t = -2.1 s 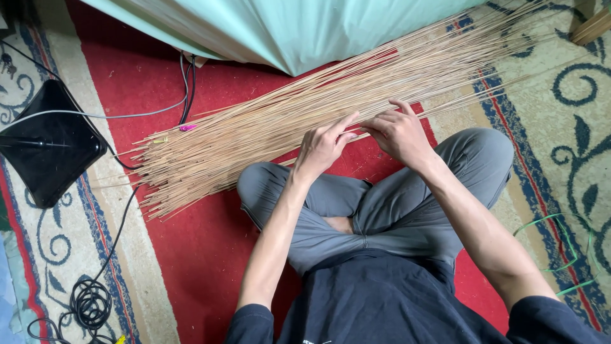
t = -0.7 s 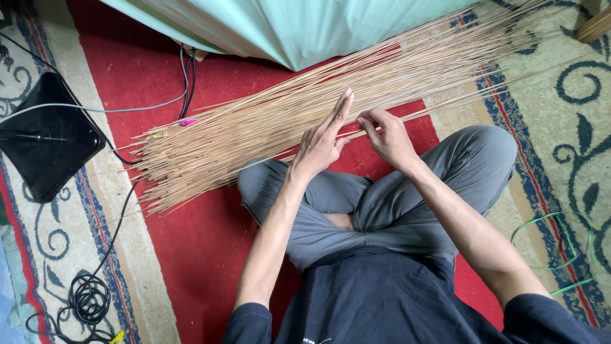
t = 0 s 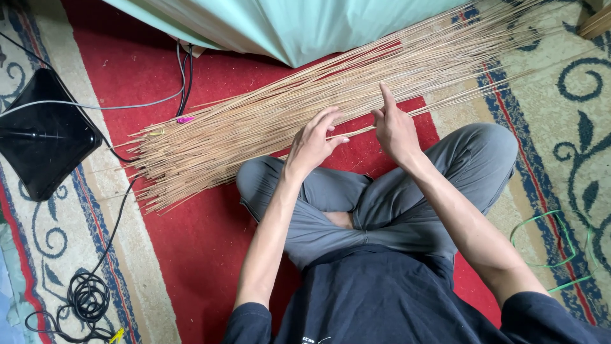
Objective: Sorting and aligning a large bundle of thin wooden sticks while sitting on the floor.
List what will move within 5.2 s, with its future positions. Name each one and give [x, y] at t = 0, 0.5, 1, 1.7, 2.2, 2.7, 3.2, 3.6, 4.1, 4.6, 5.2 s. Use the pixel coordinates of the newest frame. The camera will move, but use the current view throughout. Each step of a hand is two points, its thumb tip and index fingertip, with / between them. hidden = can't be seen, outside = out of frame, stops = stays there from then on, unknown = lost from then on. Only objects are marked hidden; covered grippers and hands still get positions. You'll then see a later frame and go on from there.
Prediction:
thin wooden stick: [355, 132] [345, 125] [364, 131] [361, 127] [363, 126] [364, 117] [360, 119] stops
left hand: [345, 141]/[345, 115] [339, 134]/[346, 133] [349, 135]/[356, 135] [343, 132]/[351, 130] [345, 130]/[350, 128] [333, 125]/[338, 121] [344, 126]/[349, 123] [337, 126]/[340, 123] [328, 127]/[335, 124] [337, 130]/[342, 127] [330, 129]/[337, 126]
right hand: [377, 111]/[383, 83] [356, 129]/[353, 127] [383, 121]/[377, 113] [378, 124]/[374, 123] [381, 123]/[373, 124] [379, 112]/[379, 112] [359, 122]/[357, 123] [368, 117]/[364, 119] [370, 118]/[369, 118] [362, 123]/[360, 121] [361, 121]/[361, 124]

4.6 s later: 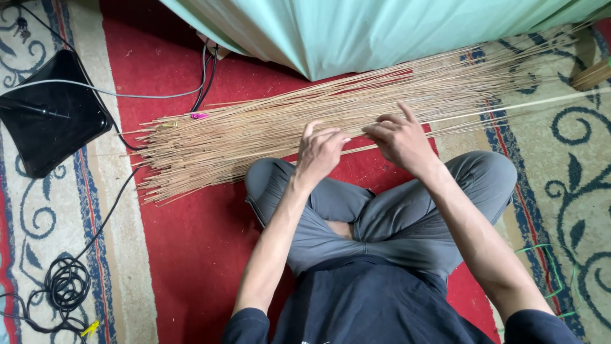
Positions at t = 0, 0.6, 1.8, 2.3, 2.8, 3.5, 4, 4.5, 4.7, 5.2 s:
thin wooden stick: [370, 133] [370, 134] [364, 133] [357, 134] [355, 131] [348, 123] [354, 124] [367, 131] [370, 139] [374, 145]
left hand: [346, 138]/[351, 136] [339, 136]/[347, 134] [335, 140]/[341, 139] [317, 139]/[323, 137] [322, 139]/[329, 135] [314, 136]/[321, 133] [306, 134]/[309, 136] [292, 148]/[296, 143] [296, 154]/[294, 152] [317, 160]/[318, 156]
right hand: [371, 134]/[370, 132] [371, 132]/[371, 134] [352, 136]/[351, 139] [359, 131]/[357, 132] [358, 129]/[352, 132] [348, 123]/[338, 127] [372, 121]/[367, 123] [413, 124]/[404, 123] [429, 130]/[426, 134] [412, 139]/[407, 141]

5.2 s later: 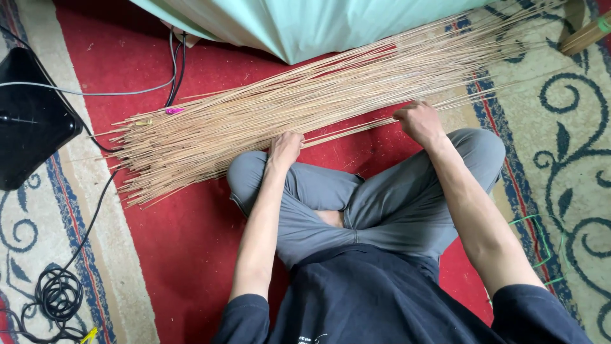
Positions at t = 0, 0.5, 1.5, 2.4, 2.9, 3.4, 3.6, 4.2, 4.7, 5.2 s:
left hand: [304, 144]/[305, 139] [311, 140]/[314, 140] [314, 140]/[316, 139] [310, 141]/[313, 137] [310, 148]/[312, 133] [316, 138]/[312, 130] [313, 136]/[312, 119] [306, 118]/[302, 101] [302, 115]/[294, 102] [297, 112]/[295, 100]
right hand: [400, 116]/[395, 119] [405, 115]/[400, 117] [393, 131]/[382, 122] [394, 131]/[381, 122] [393, 132]/[380, 122] [389, 128]/[376, 118] [381, 121]/[368, 107] [361, 104]/[351, 90] [339, 100]/[333, 84] [347, 98]/[337, 87]

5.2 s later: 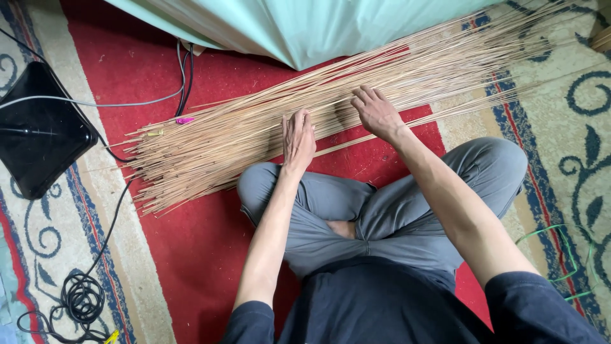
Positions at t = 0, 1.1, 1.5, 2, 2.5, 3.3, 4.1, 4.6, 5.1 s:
thin wooden stick: [339, 101] [363, 135] [369, 142] [381, 142] [390, 128] [383, 139] [379, 133] [374, 139] [373, 129]
left hand: [311, 126]/[309, 114] [310, 154]/[311, 156] [331, 156]/[333, 159] [363, 148]/[367, 145] [341, 148]/[344, 149] [347, 153]/[351, 151] [343, 145]/[349, 143] [354, 144]/[359, 145] [333, 139]/[340, 136]
right hand: [364, 110]/[353, 99] [412, 116]/[410, 117] [407, 129]/[404, 128] [409, 125]/[408, 124] [458, 110]/[453, 109] [418, 130]/[409, 131] [400, 130]/[393, 130] [376, 138]/[366, 139] [398, 124]/[388, 123]

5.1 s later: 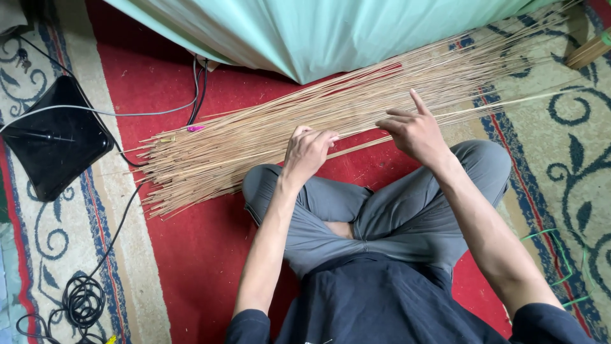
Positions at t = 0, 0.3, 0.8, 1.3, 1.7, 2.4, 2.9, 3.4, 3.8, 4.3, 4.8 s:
left hand: [331, 138]/[337, 136] [336, 136]/[341, 134] [322, 133]/[326, 130] [325, 136]/[332, 132] [323, 136]/[327, 135] [317, 144]/[318, 143] [263, 151]/[265, 149] [311, 148]/[313, 147] [328, 146]/[328, 144] [319, 144]/[322, 144] [322, 152]/[329, 152]
right hand: [390, 124]/[381, 124] [373, 125]/[364, 125] [375, 121]/[368, 121] [353, 132]/[351, 126] [354, 131]/[352, 130] [353, 139]/[350, 137] [388, 125]/[386, 123] [356, 136]/[356, 134] [346, 139]/[346, 139] [354, 136]/[354, 136] [389, 133]/[387, 133]

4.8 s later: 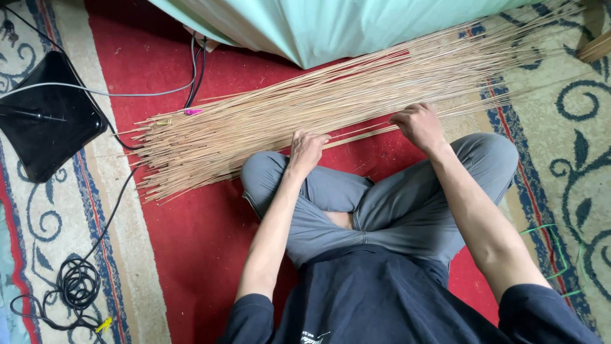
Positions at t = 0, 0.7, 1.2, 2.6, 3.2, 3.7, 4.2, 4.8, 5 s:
left hand: [324, 139]/[331, 139] [323, 151]/[329, 143] [321, 147]/[325, 144] [320, 145]/[320, 146] [313, 151]/[311, 151] [319, 153]/[319, 149] [320, 162]/[319, 149] [317, 152]/[318, 143] [321, 161]/[319, 143]
right hand: [393, 122]/[391, 122] [406, 125]/[402, 127] [398, 132]/[396, 130] [398, 143]/[392, 137] [397, 146]/[383, 135] [396, 148]/[382, 134] [391, 153]/[379, 141] [386, 154]/[383, 136] [385, 155]/[383, 137]

